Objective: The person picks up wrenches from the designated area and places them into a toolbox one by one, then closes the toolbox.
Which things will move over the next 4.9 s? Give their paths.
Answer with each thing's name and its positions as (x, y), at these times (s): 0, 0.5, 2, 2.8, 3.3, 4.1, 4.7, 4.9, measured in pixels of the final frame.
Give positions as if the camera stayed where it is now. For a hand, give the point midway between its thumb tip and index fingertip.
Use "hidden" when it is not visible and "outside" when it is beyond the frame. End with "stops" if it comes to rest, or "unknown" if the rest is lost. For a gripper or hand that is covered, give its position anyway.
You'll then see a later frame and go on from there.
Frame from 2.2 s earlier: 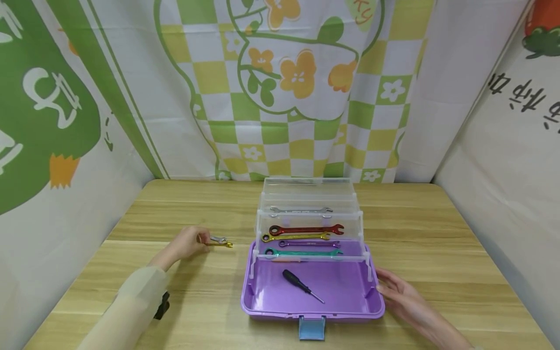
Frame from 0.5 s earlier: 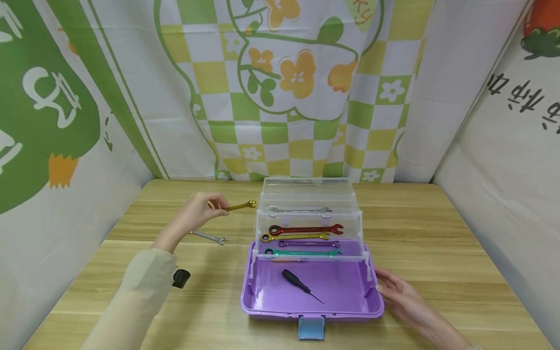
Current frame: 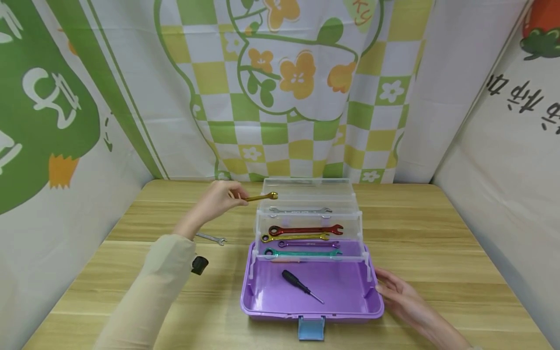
gold ratchet wrench: (255, 198) (276, 190) (313, 200) (311, 203) (310, 204) (310, 206) stops
left hand: (242, 201) (262, 192) (303, 199) (303, 202) (301, 201) (302, 202) (297, 197) (292, 195)

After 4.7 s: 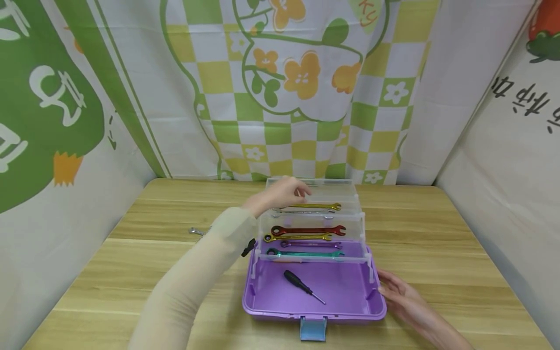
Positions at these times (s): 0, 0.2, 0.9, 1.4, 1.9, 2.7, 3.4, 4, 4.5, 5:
small silver wrench: (199, 232) (199, 232) (199, 232) (199, 232) (199, 232) (199, 232) (215, 236) (213, 237) (214, 238) (218, 235)
left hand: (300, 197) (295, 195) (265, 196) (237, 205) (214, 215) (205, 230) (206, 235) stops

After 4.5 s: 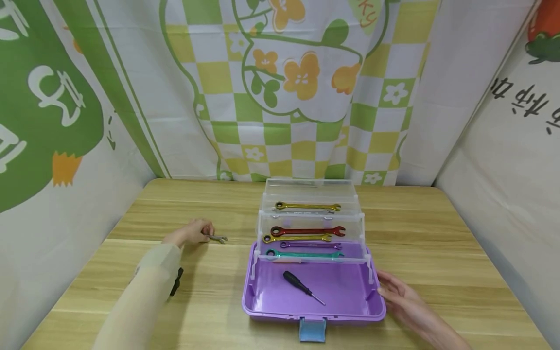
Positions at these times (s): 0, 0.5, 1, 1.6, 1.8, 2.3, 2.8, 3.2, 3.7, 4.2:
small silver wrench: (213, 238) (215, 236) (214, 229) (222, 216) (224, 212) (237, 199) (260, 187) (279, 184) (295, 183) (305, 185)
left hand: (205, 236) (205, 236) (205, 231) (212, 218) (215, 214) (228, 200) (249, 188) (268, 185) (283, 183) (292, 184)

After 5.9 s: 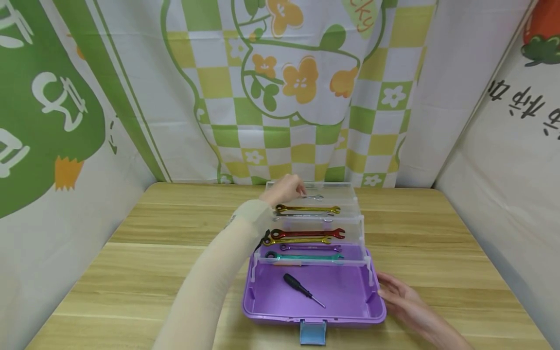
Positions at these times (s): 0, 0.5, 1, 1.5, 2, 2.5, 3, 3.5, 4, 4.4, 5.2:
left hand: (296, 195) (290, 192) (271, 191) (249, 200) (241, 209) (248, 220) (252, 222) (252, 221) (250, 214) (248, 213) (246, 217)
right hand: (367, 279) (370, 265) (374, 235) (364, 225) (355, 219) (349, 220) (349, 221) (348, 222) (353, 216) (355, 213) (360, 217)

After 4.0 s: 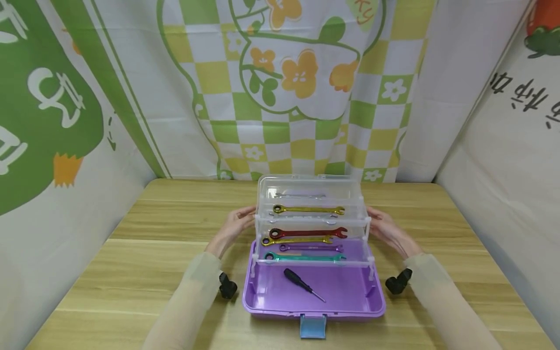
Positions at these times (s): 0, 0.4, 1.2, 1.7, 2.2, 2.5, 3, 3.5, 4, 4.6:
purple toolbox with clear lid: (312, 253) (312, 251) (314, 251) (314, 253) (314, 259) (314, 263) (314, 267) (315, 269) stops
left hand: (250, 210) (248, 209) (246, 214) (239, 213) (240, 218) (240, 230) (240, 247) (239, 263) (240, 275) (241, 275)
right hand: (353, 212) (355, 208) (360, 213) (372, 214) (372, 220) (373, 233) (374, 250) (374, 268) (373, 283) (373, 285)

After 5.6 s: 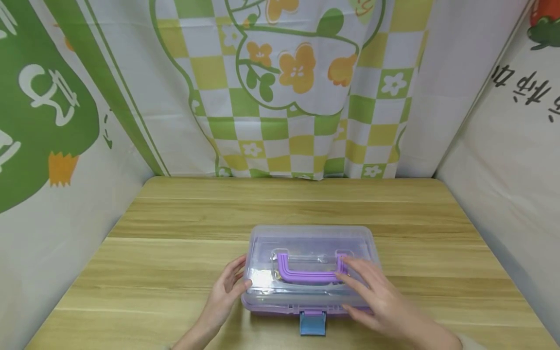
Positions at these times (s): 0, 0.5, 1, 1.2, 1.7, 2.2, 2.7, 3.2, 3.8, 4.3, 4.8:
right hand: (331, 286) (310, 312) (303, 313) (300, 311) (299, 315) (306, 315) (306, 306) (305, 307) (305, 310) (306, 308) (308, 306)

